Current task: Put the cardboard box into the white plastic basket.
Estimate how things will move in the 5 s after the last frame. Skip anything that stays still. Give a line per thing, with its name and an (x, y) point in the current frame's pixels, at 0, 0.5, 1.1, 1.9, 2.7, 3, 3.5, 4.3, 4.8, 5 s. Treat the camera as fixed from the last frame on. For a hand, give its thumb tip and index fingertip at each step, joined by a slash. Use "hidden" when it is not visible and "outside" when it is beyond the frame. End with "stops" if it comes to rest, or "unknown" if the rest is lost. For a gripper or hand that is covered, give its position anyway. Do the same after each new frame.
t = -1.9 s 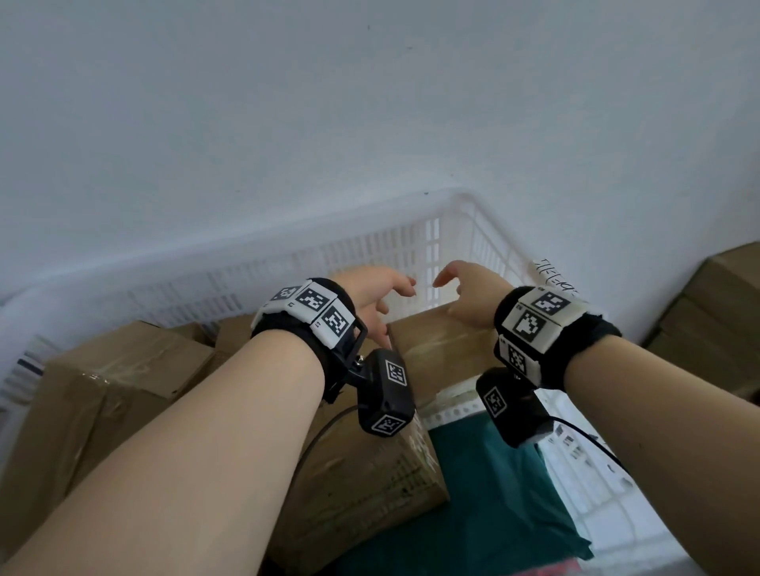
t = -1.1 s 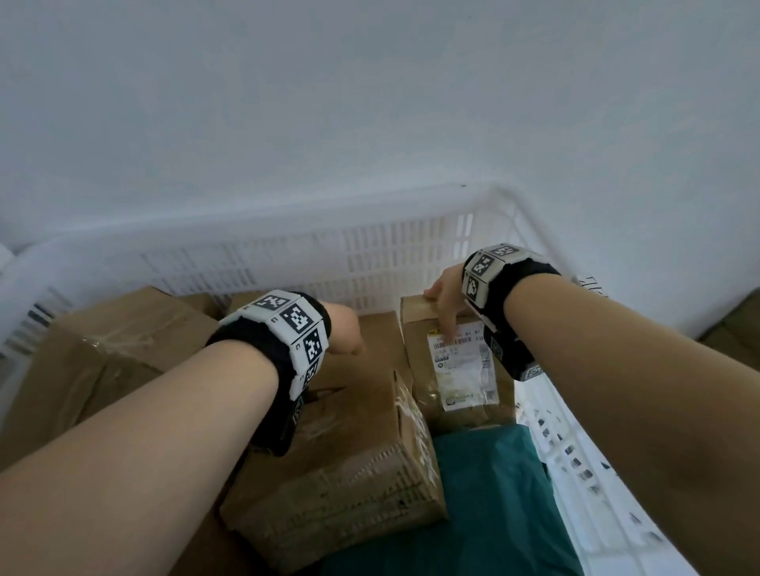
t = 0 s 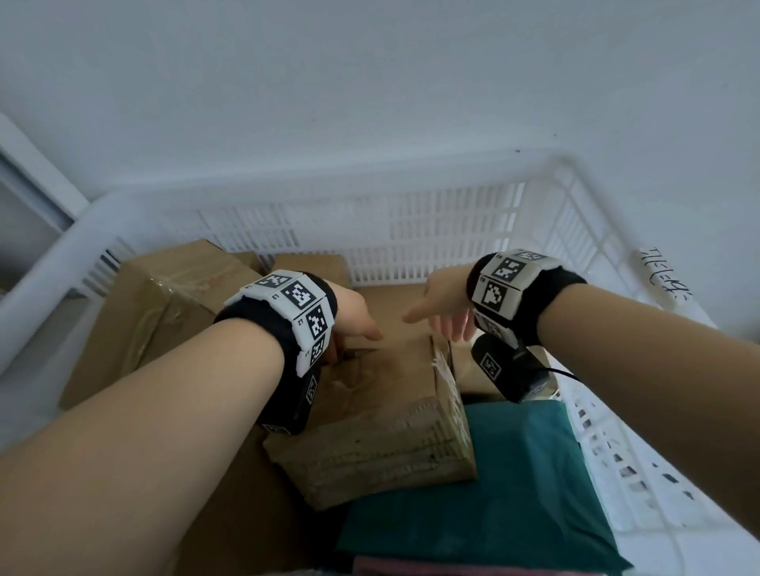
worn taped cardboard box with barcode label: (380, 422) (361, 444) (416, 271) (444, 247) (466, 256) (504, 275) (507, 291) (465, 289) stops
plain flat cardboard box with barcode label: (392, 311) (392, 311) (392, 311) (392, 311) (392, 311) (392, 311) (392, 311) (392, 311) (396, 334) (395, 331)
left hand: (384, 336)/(358, 330) (331, 335)/(341, 344) (346, 220)/(352, 253) (445, 285)/(406, 234) (459, 256)/(432, 233) (481, 274)/(470, 282) (478, 327)/(483, 310) (369, 322)/(358, 326) (365, 359)/(362, 361) (363, 332)/(351, 320)
right hand: (403, 319)/(434, 333) (380, 434)/(379, 333) (456, 262)/(459, 282) (455, 285)/(489, 256) (489, 255)/(540, 230) (500, 302)/(540, 267) (508, 333)/(503, 293) (406, 328)/(419, 316) (411, 375)/(433, 348) (407, 353)/(424, 319)

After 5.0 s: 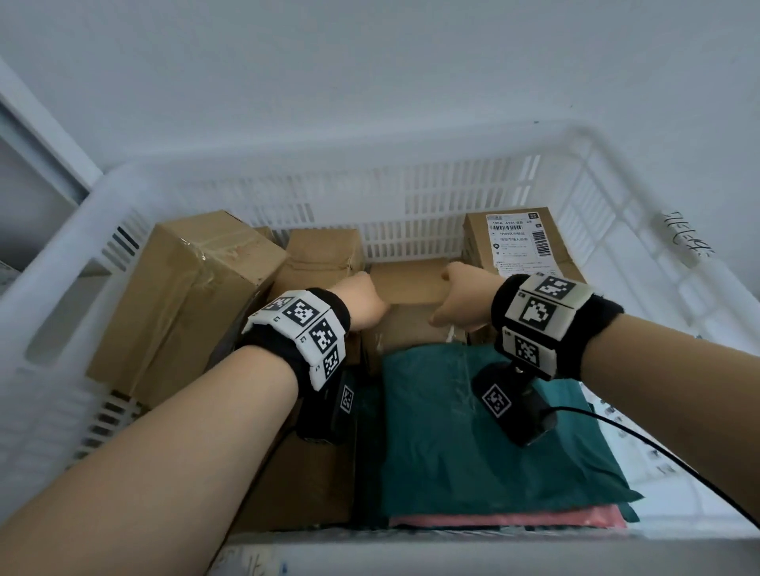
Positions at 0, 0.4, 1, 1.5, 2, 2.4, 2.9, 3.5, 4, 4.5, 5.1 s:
plain flat cardboard box with barcode label: (412, 303) (407, 279) (417, 305) (410, 297) (406, 314) (414, 300) (410, 294) (408, 332) stops
large taped cardboard box with yellow-marked label: (184, 303) (184, 303) (184, 303) (184, 303) (184, 303) (184, 303) (184, 303) (184, 303) (130, 321) (59, 256) (177, 139)
left hand: (386, 300)/(371, 291) (380, 253)/(356, 224) (381, 259)/(357, 229) (377, 297)/(363, 266) (352, 284)/(342, 263) (352, 284)/(347, 265) (354, 276)/(357, 264) (168, 224)/(184, 209) (164, 296)/(77, 240) (54, 158)/outside (74, 89)/(118, 154)
right hand: (431, 319)/(444, 288) (432, 316)/(432, 231) (436, 301)/(406, 249) (378, 272)/(415, 249) (355, 264)/(404, 259) (387, 342)/(393, 308) (386, 338)/(394, 308) (216, 236)/(266, 238) (136, 252)/(194, 259) (92, 149)/(116, 170) (256, 138)/(306, 174)

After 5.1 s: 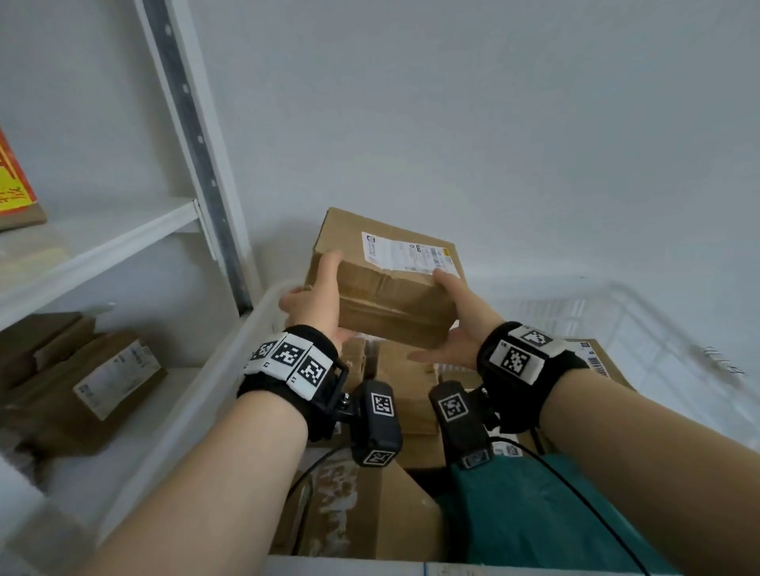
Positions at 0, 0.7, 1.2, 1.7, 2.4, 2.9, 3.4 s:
large taped cardboard box with yellow-marked label: (386, 276) (512, 318) (527, 367) (531, 373) (530, 376) (523, 380) (523, 380)
left hand: (347, 248)/(319, 279) (491, 318)/(476, 311) (497, 358)/(475, 346) (491, 369)/(458, 346) (496, 390)/(460, 350) (439, 347)/(421, 337) (390, 386)/(381, 397)
right hand: (422, 277)/(432, 300) (537, 277)/(535, 274) (529, 338)/(548, 318) (541, 357)/(534, 324) (506, 396)/(522, 361) (484, 369)/(507, 379) (415, 401)/(423, 383)

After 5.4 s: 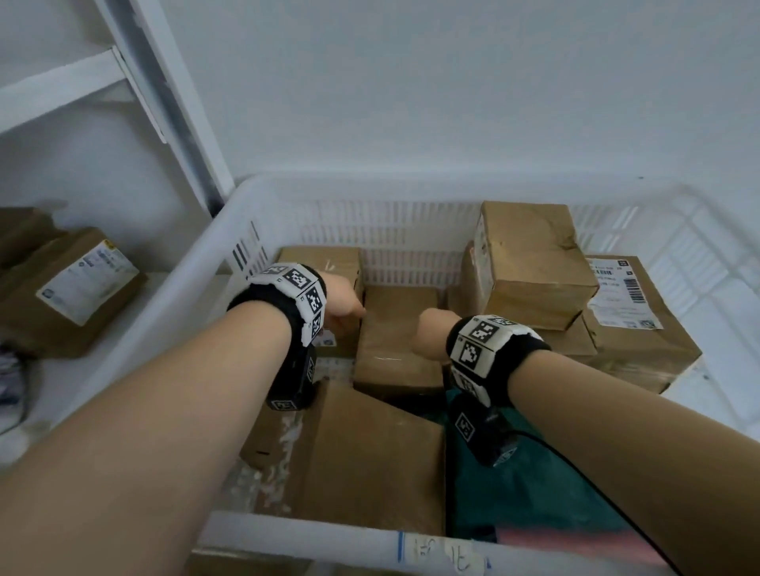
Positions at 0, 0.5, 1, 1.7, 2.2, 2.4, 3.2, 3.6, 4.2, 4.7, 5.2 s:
oblong cardboard box with taped-over label: (399, 338) (400, 331) (398, 326) (378, 325) (379, 335) (375, 335) (336, 375) stops
small cardboard box with white scuffs and label: (327, 271) (327, 271) (327, 271) (327, 271) (327, 271) (327, 271) (304, 292) (302, 294) (302, 321) (303, 330) (310, 328)
right hand: (417, 341)/(423, 339) (414, 348)/(424, 349) (402, 333)/(431, 313) (399, 324)/(393, 252) (409, 291)/(408, 285) (374, 316)/(397, 265) (329, 310)/(357, 241) (327, 312)/(345, 258) (326, 290)/(335, 272) (321, 364)/(301, 306) (325, 387)/(305, 326)

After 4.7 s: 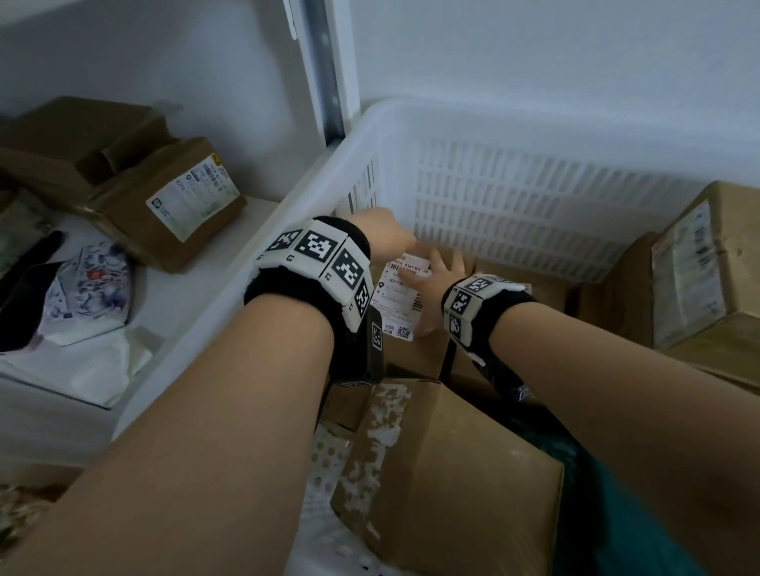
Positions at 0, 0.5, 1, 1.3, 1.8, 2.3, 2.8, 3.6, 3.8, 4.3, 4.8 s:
small cardboard box with white scuffs and label: (410, 303) (415, 301) (432, 348) stops
cardboard box with torn label residue: (449, 475) (449, 475) (449, 475) (438, 442) (501, 448) (526, 440) (547, 293) (532, 216) (527, 281) (536, 299) (547, 302)
left hand: (408, 235)/(399, 245) (407, 234)/(390, 239) (435, 242)/(418, 250) (444, 256)/(431, 248) (482, 288)/(462, 276) (512, 298)/(479, 278) (514, 264)/(466, 279) (541, 318)/(477, 228) (482, 305)/(559, 155) (539, 271)/(491, 271) (512, 274)/(509, 283)
right hand: (413, 340)/(400, 268) (415, 368)/(400, 291) (419, 348)/(451, 354) (369, 439)/(378, 369) (445, 436)/(491, 422) (497, 389)/(541, 364) (621, 260)/(642, 228) (549, 311)/(624, 239) (558, 342)/(577, 233) (620, 311)/(600, 270) (558, 394)/(573, 331)

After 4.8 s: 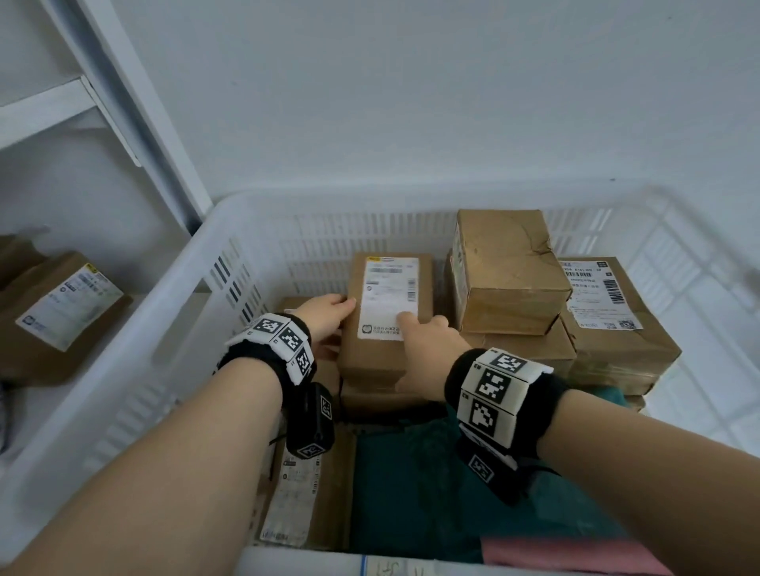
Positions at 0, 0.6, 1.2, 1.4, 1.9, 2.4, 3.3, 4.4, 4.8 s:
small creased cardboard box with pale label: (507, 270) (507, 270) (507, 270) (505, 256) (396, 257) (291, 289) (300, 285) (302, 294) (302, 294)
cardboard box with torn label residue: (387, 315) (410, 310) (411, 318) (401, 327) stops
left hand: (356, 301)/(362, 309) (404, 362)/(374, 298) (414, 335)/(403, 297) (406, 291)/(397, 274) (333, 265)/(302, 247) (257, 260)/(248, 267) (281, 301)/(278, 285) (271, 337)/(275, 338) (264, 357)/(259, 380)
right hand: (400, 379)/(404, 330) (438, 337)/(432, 323) (450, 270)/(455, 259) (452, 290)/(494, 251) (394, 241)/(407, 233) (315, 261)/(306, 262) (306, 284)/(302, 259) (290, 423)/(324, 416) (303, 456)/(332, 435)

